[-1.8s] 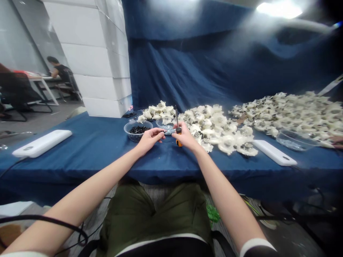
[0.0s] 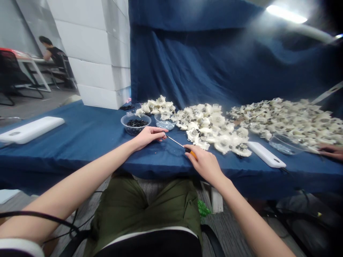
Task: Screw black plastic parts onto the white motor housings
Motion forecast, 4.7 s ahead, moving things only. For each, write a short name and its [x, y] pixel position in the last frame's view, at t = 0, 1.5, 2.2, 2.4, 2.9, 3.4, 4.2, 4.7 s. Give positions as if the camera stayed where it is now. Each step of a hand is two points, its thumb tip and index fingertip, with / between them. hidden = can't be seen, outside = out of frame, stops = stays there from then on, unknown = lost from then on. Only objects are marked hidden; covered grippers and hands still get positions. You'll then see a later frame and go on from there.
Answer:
orange and black screwdriver: [187, 149] [184, 151] [184, 149] [184, 155] [182, 134] [174, 135] stops
left hand: [166, 134]/[168, 131] [166, 133]/[167, 130] [165, 134]/[167, 130] [166, 134]/[167, 130] [167, 137]/[167, 129] [166, 137]/[165, 132] [147, 105]/[145, 104] [146, 111]/[143, 111]
right hand: [188, 153]/[184, 147] [185, 158]/[188, 152] [188, 151]/[186, 151] [188, 151]/[184, 158] [170, 140]/[174, 136] [164, 137]/[165, 134] [174, 132]/[174, 128] [172, 133]/[171, 130]

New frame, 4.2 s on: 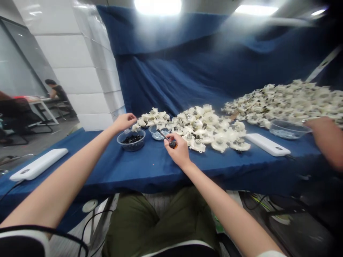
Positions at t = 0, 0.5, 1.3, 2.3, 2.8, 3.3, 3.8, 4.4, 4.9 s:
orange and black screwdriver: [170, 142] [169, 143] [173, 141] [165, 146] [165, 146] [165, 146] [164, 148] stops
white motor housing: [136, 126] [137, 125] [141, 112] [153, 155] [153, 155] [152, 154] [146, 157] [146, 157] [149, 158]
left hand: [140, 120]/[138, 120] [141, 125]/[139, 126] [136, 108]/[138, 106] [151, 151]/[155, 145] [154, 162]/[153, 148] [152, 156]/[151, 144] [146, 145]/[153, 146] [147, 145]/[152, 149] [150, 151]/[152, 149]
right hand: [167, 141]/[166, 138] [165, 143]/[164, 140] [168, 140]/[167, 138] [159, 148]/[158, 145] [160, 147]/[158, 145] [160, 146]/[158, 145] [158, 149]/[155, 145] [156, 151]/[154, 150] [156, 152]/[155, 149]

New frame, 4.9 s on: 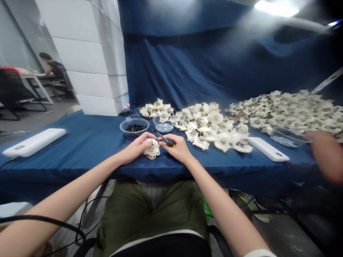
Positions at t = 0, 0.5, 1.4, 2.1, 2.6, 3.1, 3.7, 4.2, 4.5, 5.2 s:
orange and black screwdriver: [168, 142] [169, 141] [168, 141] [169, 140] [183, 168] [176, 164] [176, 162] stops
left hand: [155, 142]/[156, 140] [158, 152]/[157, 137] [161, 142]/[161, 142] [160, 142]/[160, 141] [159, 142]/[159, 139] [157, 140]/[158, 138] stops
right hand: [161, 143]/[159, 140] [162, 143]/[160, 138] [162, 143]/[161, 136] [161, 142]/[163, 134] [185, 175]/[182, 164] [178, 169]/[176, 156] [176, 168]/[175, 158] [181, 163]/[178, 163] [176, 170]/[181, 166] [179, 168]/[181, 167]

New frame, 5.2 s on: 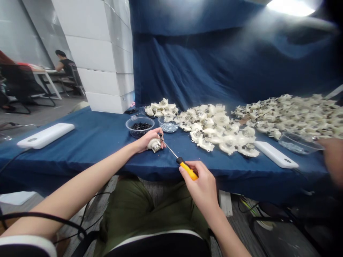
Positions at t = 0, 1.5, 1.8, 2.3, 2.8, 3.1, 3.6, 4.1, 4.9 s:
orange and black screwdriver: [180, 161] [177, 161] [178, 160] [177, 162] [178, 159] [178, 159] [177, 162] [177, 158] [190, 143]
left hand: [162, 138]/[162, 137] [161, 137]/[161, 136] [161, 137]/[161, 136] [161, 138]/[161, 136] [160, 138]/[160, 136] [161, 137]/[160, 136] [162, 138]/[160, 137] [161, 137]/[160, 135] [163, 134]/[167, 133]
right hand: [183, 168]/[185, 167] [179, 169]/[184, 164] [183, 167]/[183, 165] [179, 168]/[182, 165] [181, 162]/[180, 168] [182, 167]/[183, 164] [177, 169]/[180, 169] [180, 159]/[179, 166] [177, 148]/[179, 148]

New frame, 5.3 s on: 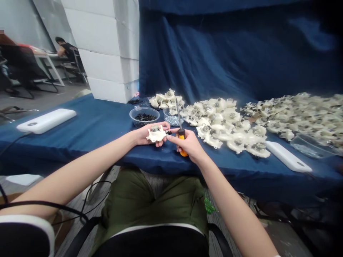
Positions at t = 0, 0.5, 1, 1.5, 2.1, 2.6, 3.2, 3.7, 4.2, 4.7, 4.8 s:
orange and black screwdriver: [181, 132] [179, 133] [178, 133] [189, 147] [189, 154] [189, 161] [186, 158] [184, 159] [185, 159] [189, 159] [189, 159]
white motor housing: [156, 134] [154, 132] [154, 132] [164, 135] [163, 138] stops
small black plastic part: [169, 133] [165, 131] [164, 131] [169, 125] [169, 131] [170, 138] [168, 132] stops
left hand: [167, 128]/[169, 129] [165, 127]/[167, 128] [163, 126]/[169, 128] [169, 125]/[173, 126] [170, 129]/[173, 132] [173, 134]/[170, 133] [170, 131]/[168, 131] [170, 131]/[168, 130] [171, 131]/[168, 130] [173, 143]/[173, 141] [172, 143]/[173, 140]
right hand: [168, 136]/[167, 132] [168, 131]/[166, 133] [165, 131]/[164, 130] [187, 151]/[185, 145] [188, 157]/[186, 150] [188, 162]/[187, 155] [185, 160]/[183, 152] [184, 161]/[183, 152] [184, 162]/[183, 156] [189, 165]/[188, 154] [189, 162]/[185, 163]

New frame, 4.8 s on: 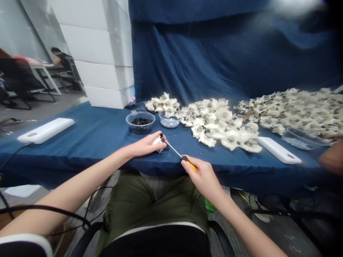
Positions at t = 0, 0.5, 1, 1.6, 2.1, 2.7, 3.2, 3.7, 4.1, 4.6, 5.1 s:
orange and black screwdriver: [184, 159] [185, 155] [183, 154] [192, 156] [185, 153] [187, 158] [187, 173] [183, 174] [185, 169] stops
white motor housing: [159, 143] [158, 141] [157, 142] [158, 143] [156, 146] [169, 145] [159, 147] [157, 150] [161, 146] stops
small black plastic part: [162, 136] [161, 135] [160, 135] [162, 136] hidden hidden [158, 155] [155, 158] [159, 153] stops
left hand: [167, 145]/[168, 142] [166, 145]/[168, 137] [165, 145]/[167, 141] [164, 151]/[164, 137] [170, 140]/[167, 141] [171, 143]/[175, 136] [164, 133]/[160, 142] [161, 132]/[154, 147] [169, 131]/[160, 146] [171, 133]/[161, 146] [171, 133]/[161, 147]
right hand: [183, 162]/[181, 163] [186, 160]/[188, 159] [185, 152]/[183, 163] [192, 160]/[189, 162] [180, 156]/[179, 153] [185, 159]/[183, 154] [188, 177]/[184, 170] [185, 178]/[178, 167] [186, 174]/[180, 163] stops

